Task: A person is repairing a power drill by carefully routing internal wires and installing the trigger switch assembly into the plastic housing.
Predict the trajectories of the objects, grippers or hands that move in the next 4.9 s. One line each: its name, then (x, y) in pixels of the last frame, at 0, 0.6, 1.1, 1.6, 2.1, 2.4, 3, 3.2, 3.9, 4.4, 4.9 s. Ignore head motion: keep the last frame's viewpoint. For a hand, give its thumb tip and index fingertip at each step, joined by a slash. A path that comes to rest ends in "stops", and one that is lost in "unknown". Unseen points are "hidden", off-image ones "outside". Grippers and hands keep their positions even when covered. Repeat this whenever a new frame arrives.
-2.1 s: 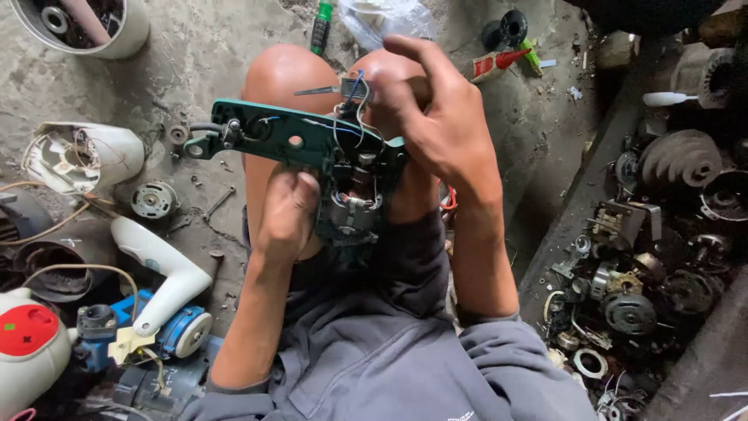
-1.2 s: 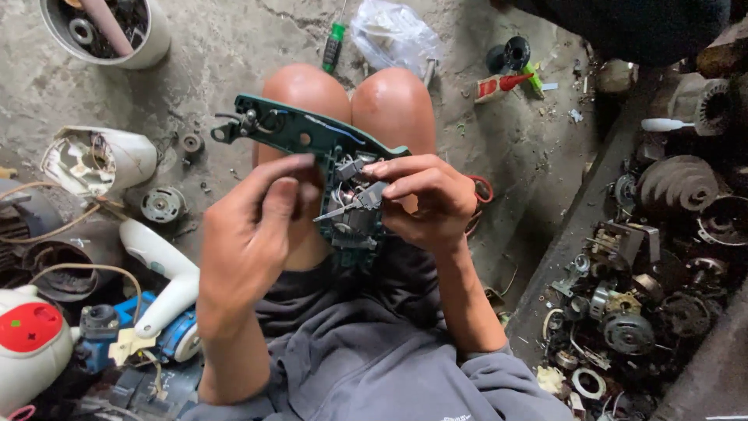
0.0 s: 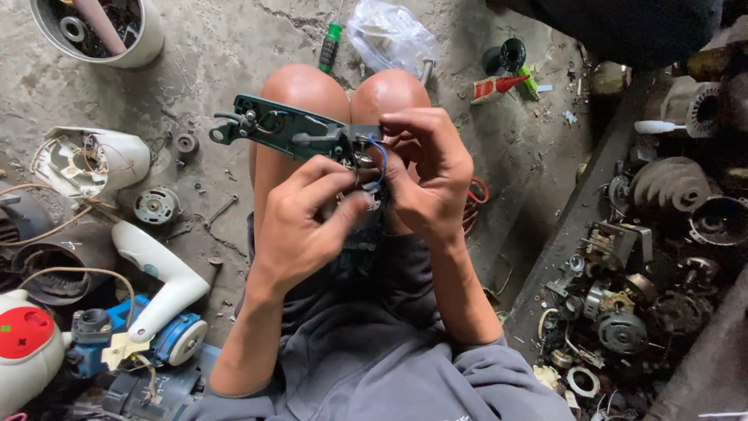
green drill housing with motor: (327, 150) (331, 157) (337, 167) (336, 161) (337, 161) (341, 162) (338, 166) (334, 169) (331, 168) (332, 171) (339, 172)
trigger switch assembly: (356, 138) (360, 147) (331, 147) (322, 124) (319, 126) (324, 126) (325, 131) (323, 134) stops
small black carbon brush holder: (367, 181) (390, 183) (410, 185) hidden hidden hidden hidden hidden hidden hidden hidden
left hand: (370, 195)/(365, 185) (331, 189)/(332, 159) (311, 164)/(321, 137) (300, 130)/(316, 114) (294, 129)/(303, 118) (300, 129)/(307, 114) (304, 108)/(286, 100) (301, 119)/(265, 95) (292, 134)/(286, 136) (327, 143)/(288, 126) (339, 149)/(290, 121)
right hand: (371, 140)/(385, 117) (395, 145)/(384, 121) (364, 185)/(352, 148) (387, 178)/(388, 148) (387, 185)/(386, 163) (389, 186)/(390, 164) (387, 190)/(386, 168) (385, 190)/(383, 168) (383, 191)/(384, 170) (378, 195)/(380, 171) (379, 198)/(381, 175)

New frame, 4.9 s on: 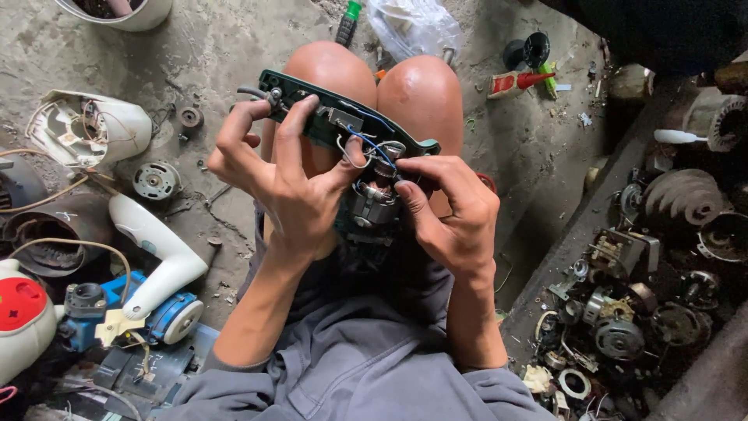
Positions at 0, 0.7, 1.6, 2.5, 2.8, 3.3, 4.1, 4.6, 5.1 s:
green drill housing with motor: (360, 158) (366, 152) (374, 149) (373, 151) (373, 151) (372, 153) (365, 143) (368, 157) (366, 156)
trigger switch assembly: (344, 119) (350, 115) (355, 115) (361, 118) (360, 117) (362, 121) (374, 174) (360, 130) (361, 123)
left hand: (361, 133)/(313, 99) (349, 128)/(342, 117) (313, 136)/(337, 100) (340, 114)/(356, 97) (335, 113)/(354, 98) (327, 118)/(355, 100) (364, 191)/(378, 152) (367, 141)/(361, 109) (353, 137)/(373, 102)
right hand: (399, 188)/(404, 164) (422, 157)/(423, 140) (431, 150)/(430, 137) (421, 158)/(424, 141) (422, 164)/(411, 143) (411, 177)/(404, 167) (419, 183)/(427, 166) (425, 171)/(434, 159) (431, 171)/(434, 163)

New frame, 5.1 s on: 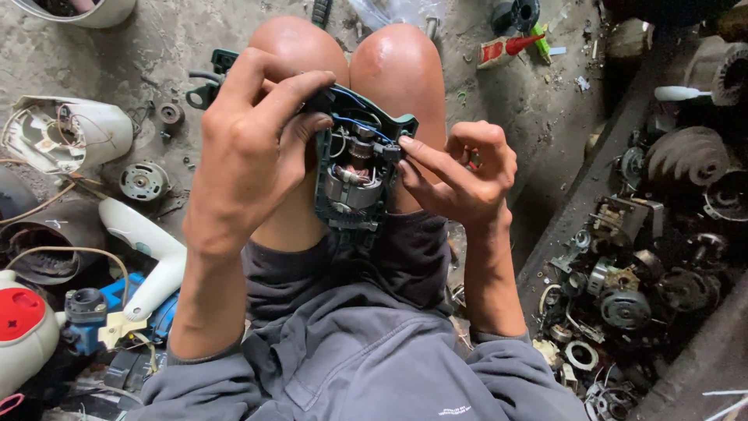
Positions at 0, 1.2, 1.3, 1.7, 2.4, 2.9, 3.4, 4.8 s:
trigger switch assembly: (318, 101) (312, 107) (311, 105) (305, 108) stops
small black carbon brush holder: (388, 152) (385, 155) (383, 150) (382, 157) (386, 161) (375, 171) (364, 197) (384, 213)
left hand: (316, 119)/(330, 78) (310, 133)/(333, 120) (315, 138)/(334, 119) (377, 178)/(366, 142) (375, 180)/(370, 158) (362, 189)/(359, 170) (359, 205)/(355, 191) (372, 221)/(370, 206)
right hand: (408, 150)/(409, 140) (393, 167)/(394, 145) (392, 160)/(395, 142) (399, 160)/(395, 136) (394, 163)/(390, 144) (383, 175)/(379, 158) (370, 206)/(366, 182) (389, 219)/(384, 206)

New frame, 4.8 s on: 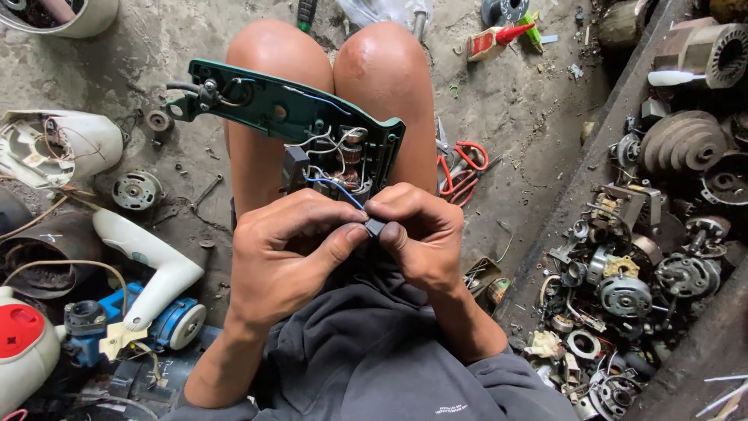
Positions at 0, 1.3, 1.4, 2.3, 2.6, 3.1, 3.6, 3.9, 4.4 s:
small black carbon brush holder: (374, 227) (359, 219) (361, 221) (372, 212) (370, 210) (361, 198) (365, 226) (365, 227) (358, 219)
left hand: (361, 236)/(358, 221) (345, 217)/(354, 212) (350, 216)/(357, 210) (365, 222)/(363, 206) (372, 221)/(361, 199) (367, 203)/(358, 191) (375, 232)/(365, 211) (383, 235)/(362, 209) (369, 226)/(354, 217)
right hand: (379, 232)/(374, 217) (376, 229)/(363, 224) (379, 224)/(368, 219) (379, 208)/(384, 199) (378, 208)/(379, 201) (373, 215)/(375, 195) (377, 226)/(375, 215) (384, 224)/(376, 217) (370, 230)/(371, 207)

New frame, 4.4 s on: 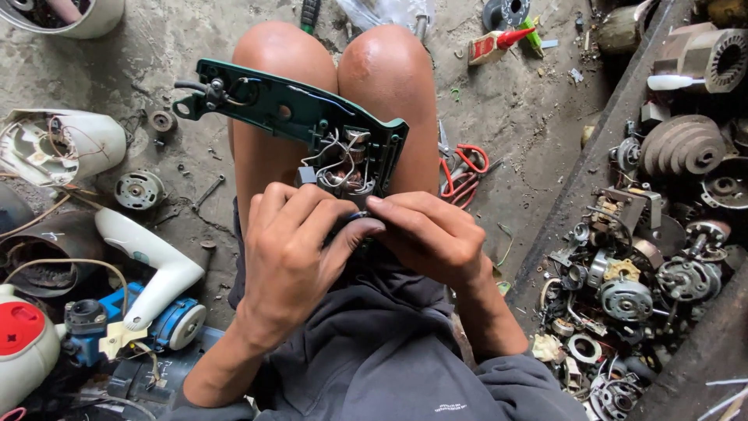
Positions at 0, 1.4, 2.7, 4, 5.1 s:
green drill housing with motor: (325, 134) (346, 138) (337, 138) (335, 132) (339, 128)
small black carbon brush holder: (360, 215) (395, 169) (396, 160) (382, 153) (385, 149)
left hand: (371, 222)/(356, 213) (338, 147)/(344, 114) (359, 191)/(357, 175) (392, 189)/(363, 150) (387, 198)/(372, 147)
right hand: (372, 226)/(373, 203) (390, 174)/(408, 163) (386, 170)/(408, 161) (379, 167)/(392, 146) (400, 164)/(398, 147)

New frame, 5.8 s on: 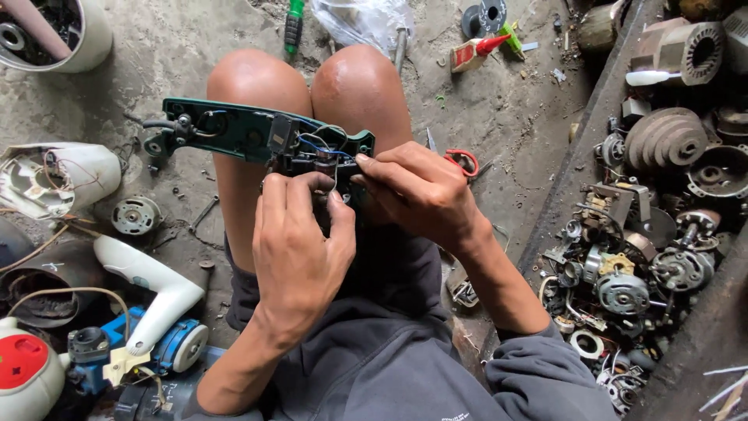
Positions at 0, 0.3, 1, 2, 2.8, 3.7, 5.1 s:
green drill housing with motor: (304, 150) (299, 156) (297, 154) (294, 131) (293, 147) (306, 144) (334, 138)
small black carbon brush holder: (348, 167) hidden hidden (341, 149) (338, 152) (352, 156) hidden
left hand: (333, 200)/(326, 181) (338, 189)/(327, 183) (340, 188)/(324, 178) (338, 170)/(331, 158) (336, 181)/(323, 159) (292, 162)/(250, 152) (351, 172)/(373, 122)
right hand: (365, 177)/(362, 162) (371, 178)/(369, 163) (378, 179)/(375, 167) (353, 157)/(350, 148) (359, 177)/(344, 149) (359, 160)/(352, 120) (384, 177)/(386, 145)

